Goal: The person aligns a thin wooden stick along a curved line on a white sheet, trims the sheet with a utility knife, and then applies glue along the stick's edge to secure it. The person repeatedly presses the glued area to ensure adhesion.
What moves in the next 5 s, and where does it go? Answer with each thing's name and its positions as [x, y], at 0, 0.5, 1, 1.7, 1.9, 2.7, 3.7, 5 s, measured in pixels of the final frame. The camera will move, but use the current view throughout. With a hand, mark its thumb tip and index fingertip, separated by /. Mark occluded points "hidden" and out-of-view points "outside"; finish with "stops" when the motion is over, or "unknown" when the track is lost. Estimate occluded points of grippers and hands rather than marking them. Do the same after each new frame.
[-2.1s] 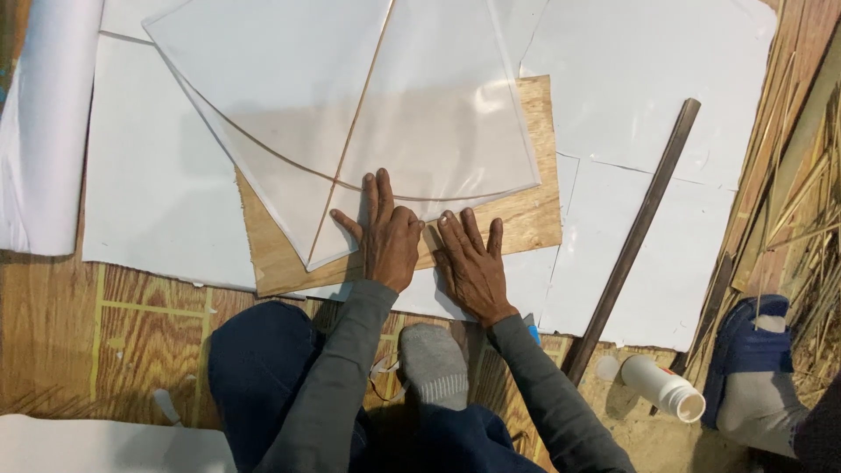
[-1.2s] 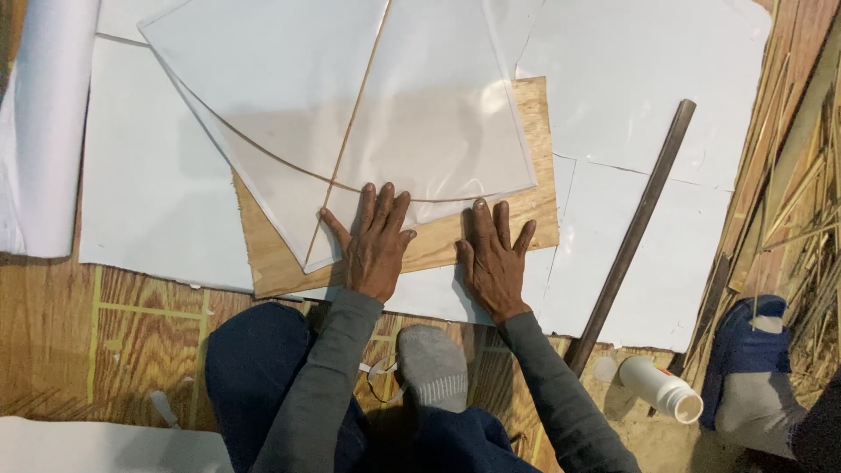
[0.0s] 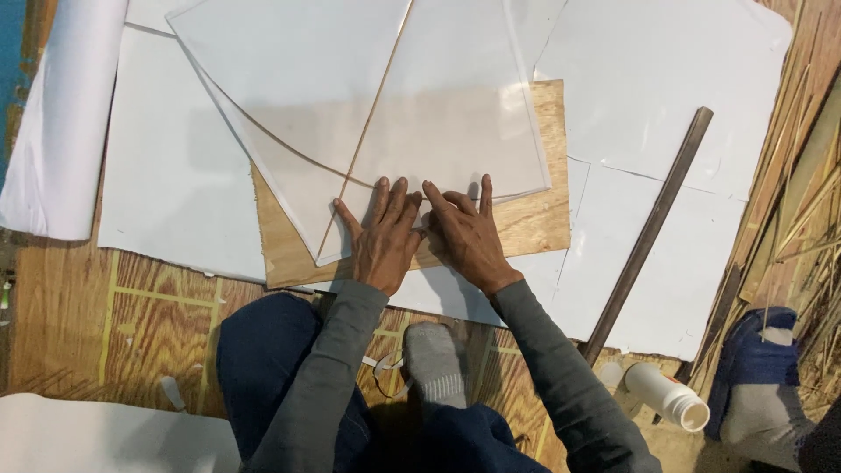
left hand: [420, 228]/[418, 195] [417, 223]/[419, 198] [416, 222]/[420, 197] [388, 246]/[380, 205] [365, 247]/[353, 221] [365, 244]/[360, 237] [347, 237]/[345, 235] [364, 246]/[357, 240]
right hand: [433, 229]/[424, 184] [453, 225]/[451, 191] [432, 259]/[430, 227] [454, 242]/[478, 200] [459, 239]/[481, 197] [420, 265]/[415, 228] [418, 263]/[413, 227] [394, 283]/[389, 248]

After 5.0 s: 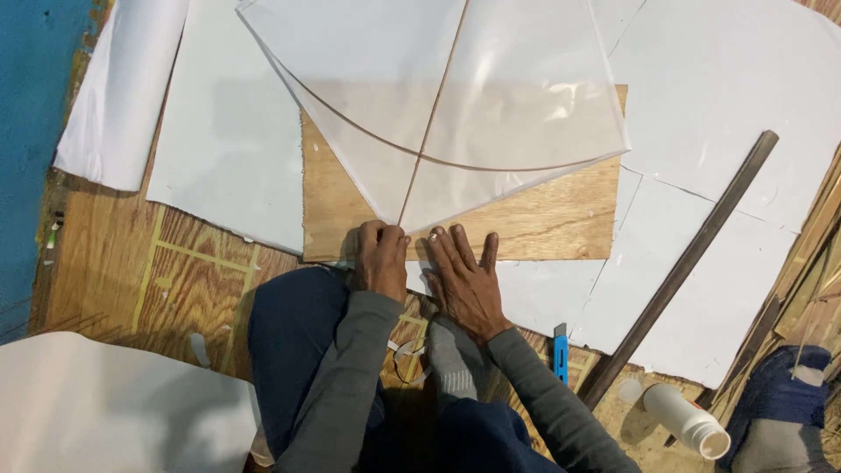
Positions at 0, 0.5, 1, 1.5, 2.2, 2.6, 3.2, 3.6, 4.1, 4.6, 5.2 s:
left hand: [398, 232]/[392, 225] [398, 232]/[393, 223] [396, 232]/[396, 232] [393, 235]/[392, 232] [389, 231]/[390, 234] [352, 227]/[356, 221] [499, 228]/[508, 199] [516, 226]/[510, 203] [493, 214]/[493, 204] [437, 219]/[421, 177] [407, 217]/[392, 184]
right hand: [426, 272]/[428, 237] [426, 265]/[429, 227] [470, 242]/[488, 200] [477, 241]/[495, 195] [406, 267]/[422, 216] [546, 228]/[571, 190] [503, 254]/[517, 218] [518, 249]/[540, 209] [519, 247]/[543, 209] [520, 246]/[545, 208] [433, 265]/[448, 221]

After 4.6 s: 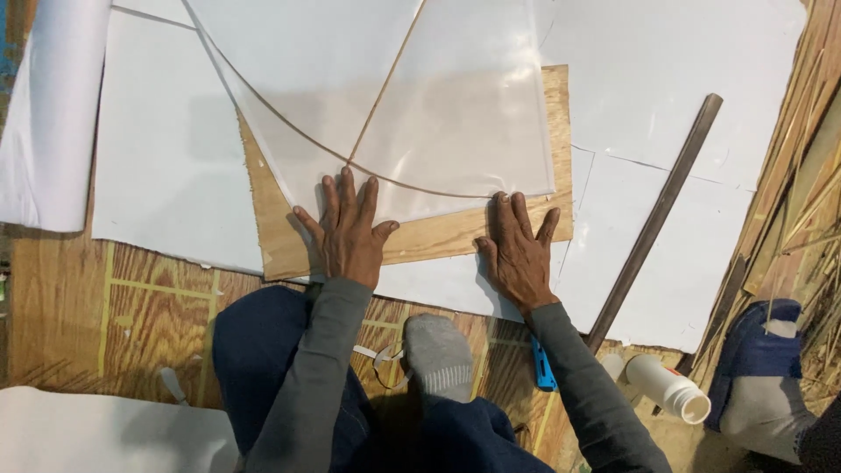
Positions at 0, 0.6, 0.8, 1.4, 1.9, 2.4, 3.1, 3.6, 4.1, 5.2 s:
left hand: [396, 220]/[373, 181] [367, 221]/[346, 190] [367, 221]/[347, 190] [461, 225]/[462, 188] [471, 234]/[471, 190] [470, 247]/[476, 201] [391, 259]/[351, 216] [379, 269]/[313, 227] [372, 259]/[313, 226] [433, 230]/[428, 213]
right hand: [480, 238]/[499, 197] [395, 267]/[404, 222] [419, 252]/[432, 207] [458, 247]/[473, 206] [479, 239]/[500, 195] [497, 230]/[524, 189] [497, 231]/[523, 189] [500, 230]/[524, 189] [360, 286]/[364, 232] [530, 223]/[536, 188]

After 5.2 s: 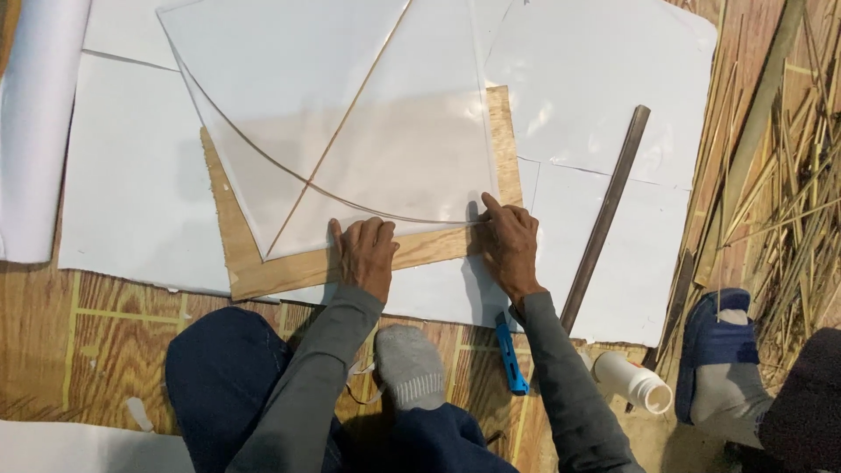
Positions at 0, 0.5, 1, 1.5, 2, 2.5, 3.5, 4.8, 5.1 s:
translucent white kite with bamboo frame: [351, 108] [350, 119] [344, 134] [343, 135] [341, 138] [342, 145] stops
left hand: [397, 244]/[391, 227] [389, 257]/[392, 252] [386, 266]/[392, 264] [388, 267]/[393, 265] [393, 268]/[395, 265] [392, 268]/[395, 266] [398, 260]/[395, 266] [384, 281]/[413, 260] [378, 275]/[413, 260]
right hand: [485, 229]/[486, 196] [492, 232]/[489, 207] [490, 242]/[487, 219] [490, 245]/[488, 221] [491, 244]/[489, 219] [492, 245]/[490, 221] [496, 246]/[494, 224] [620, 370]/[658, 367] [615, 386]/[640, 384]

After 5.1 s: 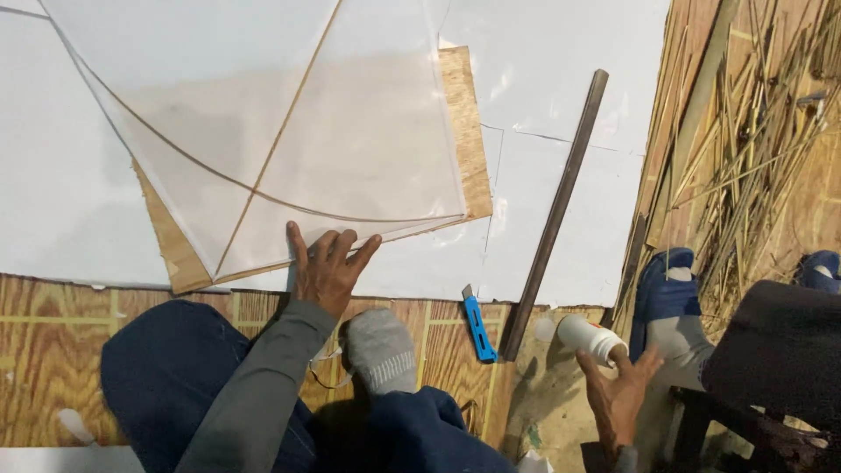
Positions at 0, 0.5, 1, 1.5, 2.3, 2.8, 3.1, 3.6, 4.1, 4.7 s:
left hand: [341, 255]/[378, 237] [355, 247]/[359, 240] [350, 248]/[356, 241] [357, 255]/[372, 241] stops
right hand: [580, 349]/[601, 344] [585, 352]/[597, 359] [581, 348]/[638, 333] [511, 296]/[533, 268] [476, 246]/[462, 223] [475, 246]/[468, 221] [416, 260]/[416, 230] [435, 248]/[453, 218] [417, 246]/[448, 216] [444, 250]/[461, 219]

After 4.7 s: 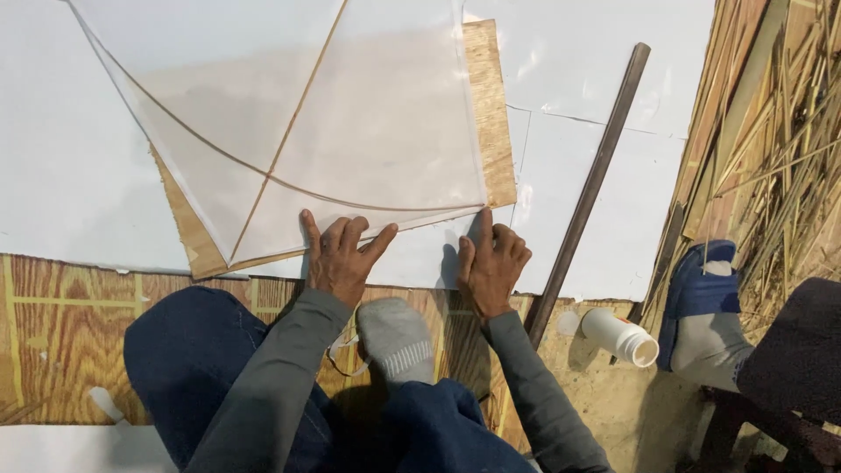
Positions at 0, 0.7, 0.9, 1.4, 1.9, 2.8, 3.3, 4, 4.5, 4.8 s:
left hand: [370, 244]/[392, 227] [371, 243]/[392, 227] [370, 243]/[393, 225] [370, 243]/[392, 227] [370, 243]/[393, 226] [352, 250]/[356, 237] [356, 256]/[357, 241] [353, 253]/[351, 245] stops
right hand: [462, 241]/[480, 209] [429, 248]/[443, 218] [393, 262]/[401, 228] [435, 244]/[449, 214] [472, 241]/[476, 214] [613, 336]/[679, 335] [610, 337]/[679, 335] [487, 286]/[504, 263] [366, 271]/[360, 238] [427, 249]/[433, 217]

